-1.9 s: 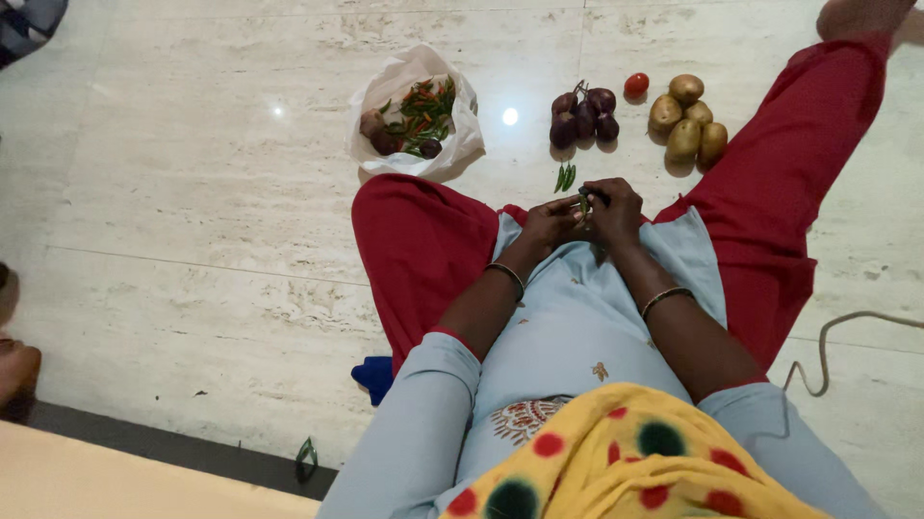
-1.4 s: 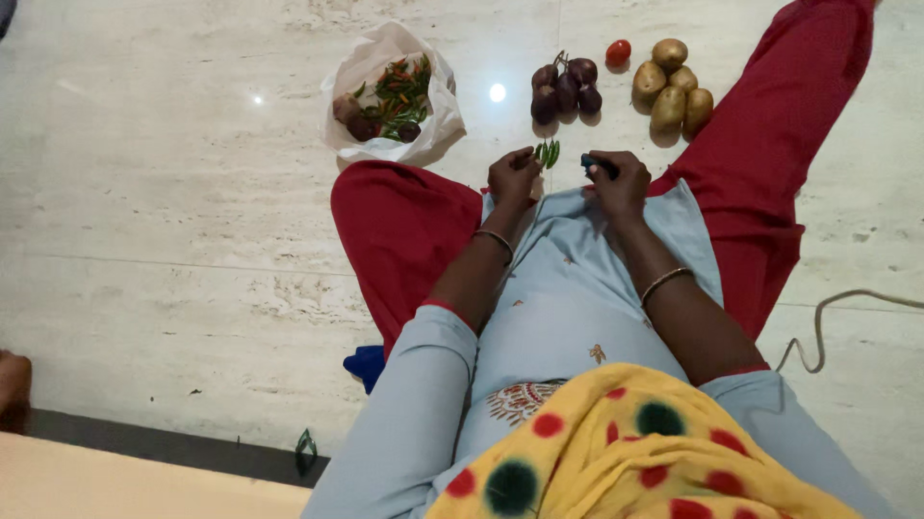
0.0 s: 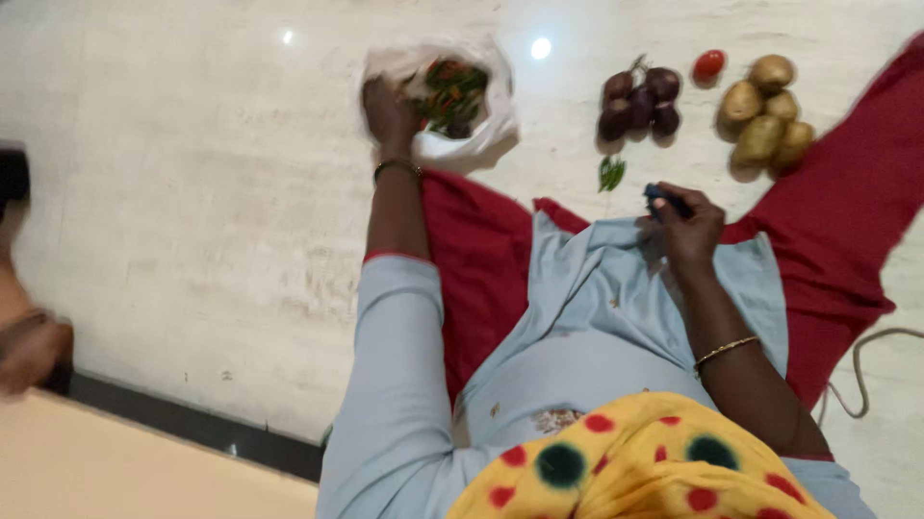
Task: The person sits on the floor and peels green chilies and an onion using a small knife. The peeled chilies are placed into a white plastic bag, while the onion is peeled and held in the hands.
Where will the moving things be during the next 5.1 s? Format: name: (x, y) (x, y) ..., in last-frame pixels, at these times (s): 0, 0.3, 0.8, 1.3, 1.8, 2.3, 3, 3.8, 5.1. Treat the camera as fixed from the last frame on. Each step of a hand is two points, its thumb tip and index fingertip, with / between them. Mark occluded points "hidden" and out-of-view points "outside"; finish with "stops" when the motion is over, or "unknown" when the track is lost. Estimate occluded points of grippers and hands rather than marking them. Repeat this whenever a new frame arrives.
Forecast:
onion: (392, 110) (387, 111) (414, 97) (638, 229) (635, 233) (622, 228) (622, 226) (630, 227) (620, 226)
small dark blue knife: (667, 199) (656, 197) (662, 198) (691, 228) (650, 231) hidden hidden (656, 225) hidden
left hand: (400, 91)/(381, 67) (391, 114)/(371, 108) (412, 92)/(386, 78) (629, 241)/(613, 204) (631, 244)/(630, 204) (624, 235)/(618, 203) (620, 240)/(616, 200) stops
right hand: (658, 202)/(662, 186) (647, 203)/(649, 188) (651, 202)/(659, 186) (688, 222)/(693, 204) (654, 235)/(650, 222) (631, 251)/(628, 236) (632, 251)/(626, 236) (654, 225)/(654, 213) (635, 248)/(626, 233)

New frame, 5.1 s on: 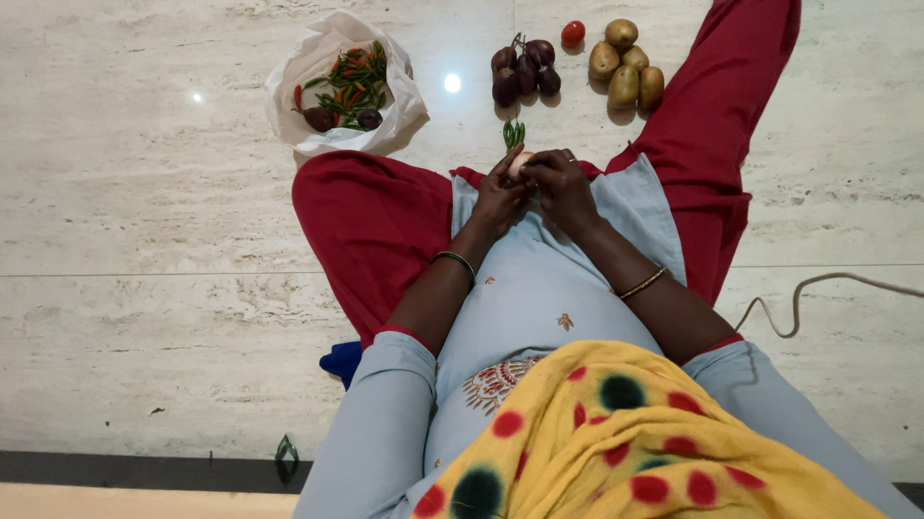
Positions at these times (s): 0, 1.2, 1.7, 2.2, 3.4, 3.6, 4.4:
small dark blue knife: hidden hidden hidden (549, 151) (554, 152) (542, 152) (533, 167)
left hand: (531, 184)/(522, 145) (533, 171)/(532, 149) (528, 171)/(525, 147) (524, 171)/(521, 148) (527, 171)/(523, 146) (517, 169)/(503, 149) (518, 170)/(507, 145)
right hand: (540, 183)/(528, 170) (546, 166)/(537, 153) (551, 167)/(545, 146) (548, 159)/(542, 140) (547, 158)/(545, 140) (539, 164)/(538, 143) (534, 174)/(528, 154)

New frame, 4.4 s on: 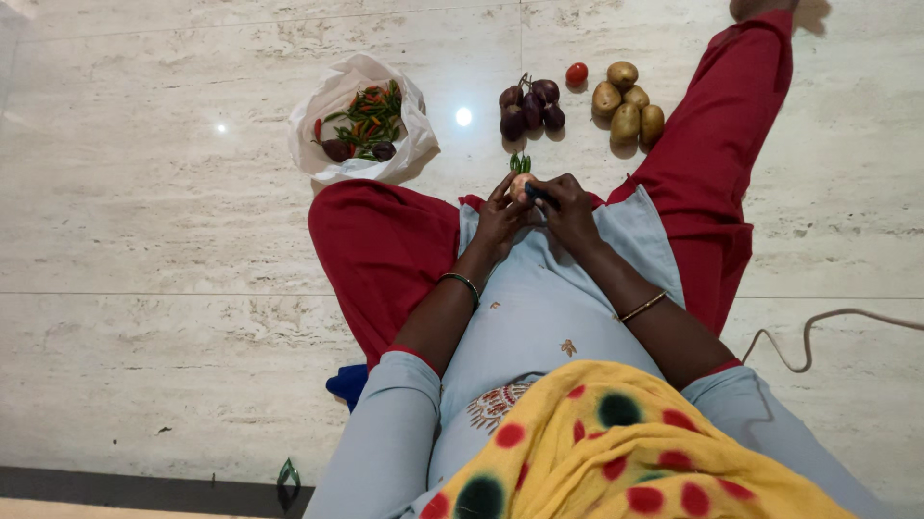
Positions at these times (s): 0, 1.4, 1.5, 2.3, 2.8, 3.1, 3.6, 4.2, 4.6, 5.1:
small dark blue knife: (540, 195) (555, 184) (556, 182) (552, 185) (553, 186) (536, 196) (543, 187) (537, 193) (545, 189) (549, 188)
left hand: (526, 198)/(515, 173) (539, 211)/(532, 182) (537, 210)/(528, 184) (531, 205)/(517, 186) (538, 210)/(533, 187) (528, 200)/(520, 188) stops
right hand: (541, 202)/(535, 182) (551, 187)/(546, 174) (551, 185)/(545, 173) (550, 188)/(546, 174) (548, 188)/(543, 179) (539, 196)/(533, 182) (543, 189)/(538, 175) (541, 193)/(534, 182) (545, 190)/(541, 177) (549, 192)/(542, 179)

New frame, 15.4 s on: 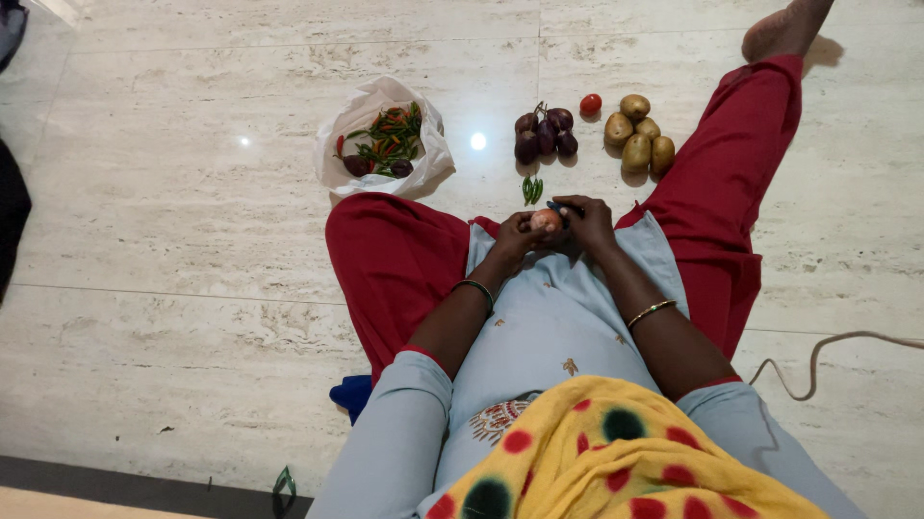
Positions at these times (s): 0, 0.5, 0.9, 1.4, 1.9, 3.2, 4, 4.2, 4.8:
onion: (546, 222) (534, 215) (538, 216) (542, 221) (528, 210) stops
left hand: (548, 228)/(541, 215) (539, 217)/(539, 207) (541, 217)/(535, 210) (547, 229)/(543, 202) (531, 211)/(521, 204) (540, 217)/(531, 201) (531, 211)/(527, 203) (535, 215)/(532, 201) (527, 209)/(522, 205)

